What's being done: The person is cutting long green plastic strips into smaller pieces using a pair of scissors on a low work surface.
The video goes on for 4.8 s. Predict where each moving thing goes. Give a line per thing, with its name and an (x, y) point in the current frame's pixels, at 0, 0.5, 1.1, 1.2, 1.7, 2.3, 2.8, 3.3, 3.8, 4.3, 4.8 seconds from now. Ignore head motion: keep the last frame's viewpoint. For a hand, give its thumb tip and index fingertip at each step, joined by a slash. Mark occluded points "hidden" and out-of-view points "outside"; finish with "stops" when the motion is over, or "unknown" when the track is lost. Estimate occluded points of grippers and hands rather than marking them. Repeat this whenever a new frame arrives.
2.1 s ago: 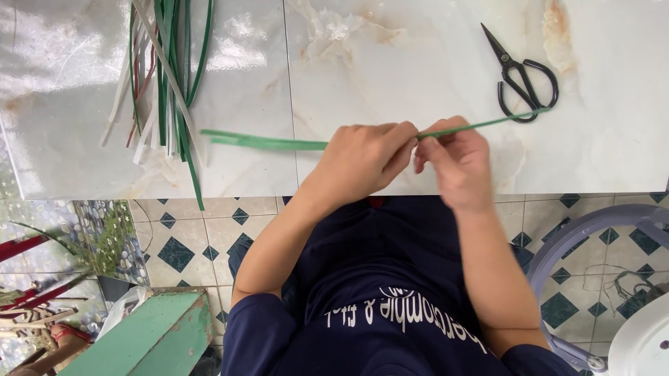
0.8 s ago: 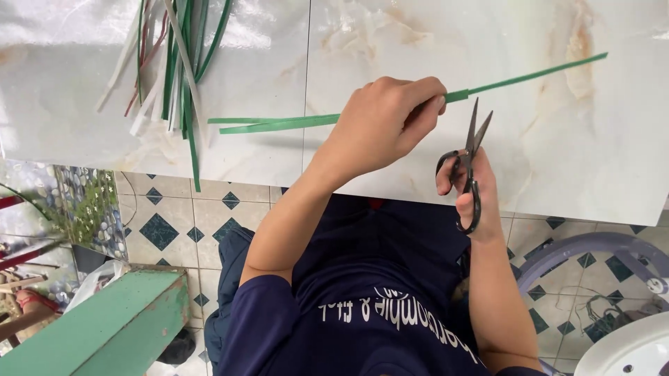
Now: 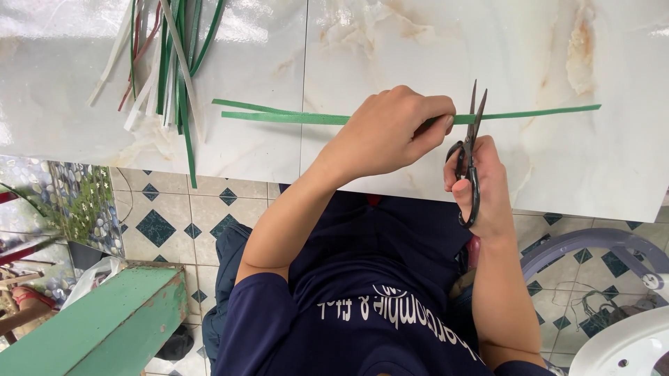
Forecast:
black scissors: (468, 159) (464, 154) (459, 111) (458, 104) (458, 92) (479, 82) (524, 80) (530, 87) stops
wide green plastic strip: (343, 120) (347, 115) (344, 80) (342, 70) (344, 60) (337, 61) (348, 49) (311, 82) (376, 57) (352, 74) (349, 73)
narrow green plastic strip: (406, 120) (403, 115) (396, 79) (390, 69) (386, 58) (331, 62) (346, 55) (311, 85) (365, 58) (348, 75) (345, 76)
left hand: (438, 119)/(429, 138) (438, 116)/(425, 135) (432, 78)/(418, 91) (431, 69)/(419, 82) (434, 57)/(421, 70) (431, 47)/(421, 63) (417, 83)/(432, 96) (435, 149)/(451, 148) (328, 101)/(312, 43) (335, 69)/(350, 62) (329, 67)/(318, 26)
right hand: (453, 180)/(456, 162) (454, 152)/(454, 159) (450, 109)/(453, 123) (449, 100)/(454, 119) (451, 87)/(452, 111) (466, 73)/(460, 97) (523, 97)/(540, 85) (473, 149)/(452, 158) (460, 168)/(454, 180) (447, 181)/(442, 188) (444, 180)/(441, 185)

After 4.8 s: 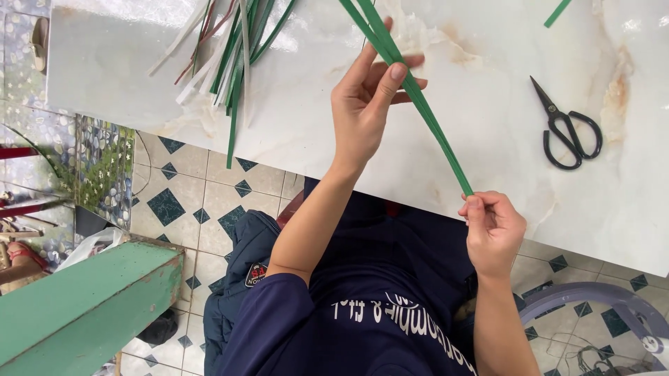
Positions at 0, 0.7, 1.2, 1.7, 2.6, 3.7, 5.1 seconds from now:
wide green plastic strip: (408, 81) (395, 77) (384, 86) (381, 86) (438, 59) (475, 57) (455, 65)
narrow green plastic strip: (403, 84) (394, 82) (384, 86) (381, 86) (434, 69) (385, 54) (386, 55)
left hand: (401, 70)/(395, 34) (377, 67)/(391, 47) (371, 64)/(401, 56) (354, 30)/(391, 33) outside/(424, 16) (380, 64)/(395, 48) (386, 67)/(392, 44)
right hand: (473, 198)/(468, 202) (464, 199)/(460, 203) (457, 199)/(452, 202) (449, 201)/(443, 207) (450, 131)/(440, 148) (498, 93)/(490, 79) (462, 88)/(459, 71)

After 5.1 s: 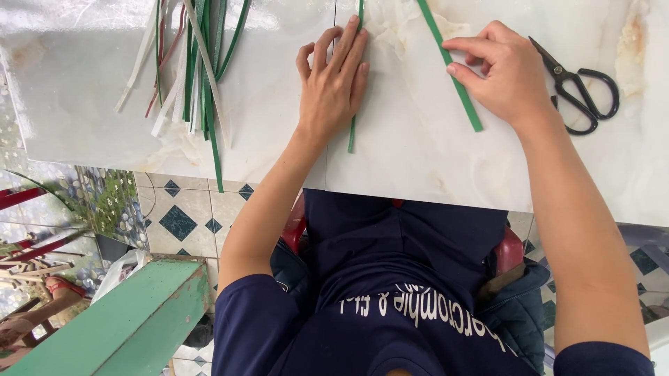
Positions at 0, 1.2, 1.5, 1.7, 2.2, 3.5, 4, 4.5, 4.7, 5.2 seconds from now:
wide green plastic strip: (440, 42) (440, 42) (440, 42) (440, 43) (438, 43) (435, 48) (454, 34) stops
right hand: (452, 66)/(445, 48) (447, 65)/(445, 36) (447, 66)/(445, 35) (448, 66)/(446, 34) (450, 65)/(440, 53) (450, 73)/(438, 67) (471, 51)/(454, 41) stops

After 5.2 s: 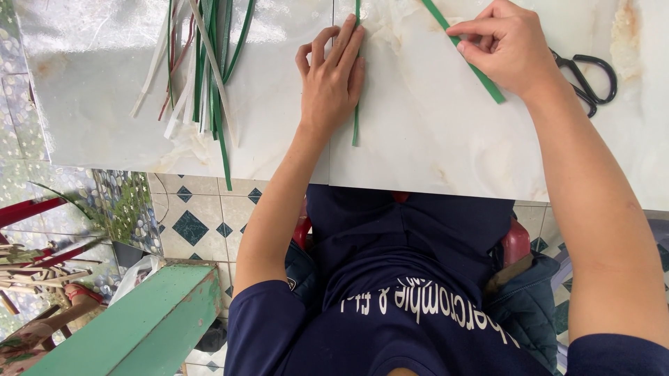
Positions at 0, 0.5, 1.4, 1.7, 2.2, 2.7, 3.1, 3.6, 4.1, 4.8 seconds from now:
wide green plastic strip: (445, 25) (444, 24) (444, 24) (443, 24) (443, 23) (443, 23) (443, 23) (442, 20) (379, 26) (397, 23)
narrow green plastic strip: (358, 42) (357, 41) (358, 41) (358, 42) (355, 37) (353, 36) (354, 37) (363, 34) (376, 34) (398, 25)
left hand: (356, 56)/(361, 29) (356, 57)/(361, 30) (357, 56)/(361, 30) (357, 57)/(362, 30) (353, 57)/(360, 31) (351, 57)/(358, 33) (351, 58)/(357, 31) (354, 59)/(364, 36) (366, 64)/(378, 40) (369, 51)/(376, 49)
right hand: (464, 43)/(448, 34) (465, 43)/(449, 34) (464, 43)/(448, 34) (465, 44)/(449, 35) (479, 47)/(472, 34) (490, 39)/(479, 33) (486, 40)/(477, 37) (462, 57)/(459, 48) (417, 79)/(409, 65) (449, 70)/(451, 70)

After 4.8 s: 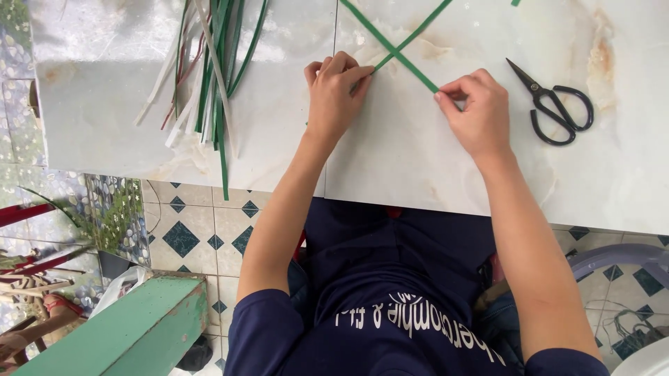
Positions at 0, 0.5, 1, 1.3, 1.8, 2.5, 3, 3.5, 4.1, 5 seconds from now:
curved dark green plastic strip: (259, 26) (259, 26) (259, 26) (259, 26) (281, 33) (304, 56) (305, 51) (335, 47) (316, 45) (262, 47)
left hand: (368, 75)/(374, 73) (376, 74)/(384, 73) (259, 45)/(264, 39) (217, 56)/(218, 58) (278, 57)/(278, 61) (309, 109)/(305, 112) (308, 91)/(309, 90) (336, 84)/(324, 69) (300, 103)/(301, 97) (218, 52)/(221, 51)
right hand: (441, 95)/(443, 95) (444, 91)/(450, 93) (481, 90)/(472, 90) (499, 90)/(483, 96) (498, 95)/(481, 101) (497, 96)/(481, 103) (495, 95)/(481, 102) (494, 96)/(479, 101) stops

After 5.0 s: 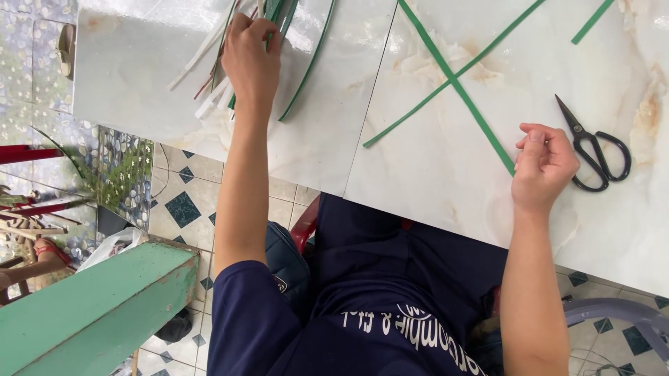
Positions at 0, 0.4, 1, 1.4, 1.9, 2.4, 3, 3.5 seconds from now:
long green plastic strip: hidden hidden (288, 41) (355, 72) (370, 76) (373, 80) (375, 79) (377, 75)
left hand: (270, 32)/(273, 32) (281, 29)/(278, 36) (290, 28)/(293, 37) (350, 82)/(348, 86) (366, 86)/(357, 91) (369, 84)/(373, 64) (370, 80)/(375, 62) (366, 69)/(373, 61)
right hand: (537, 131)/(522, 132) (537, 131)/(522, 133) (540, 133)/(523, 133) (538, 132)/(522, 133) (534, 132)/(520, 132) (533, 131)/(519, 133) (567, 145)/(548, 146) (597, 147)/(607, 128)

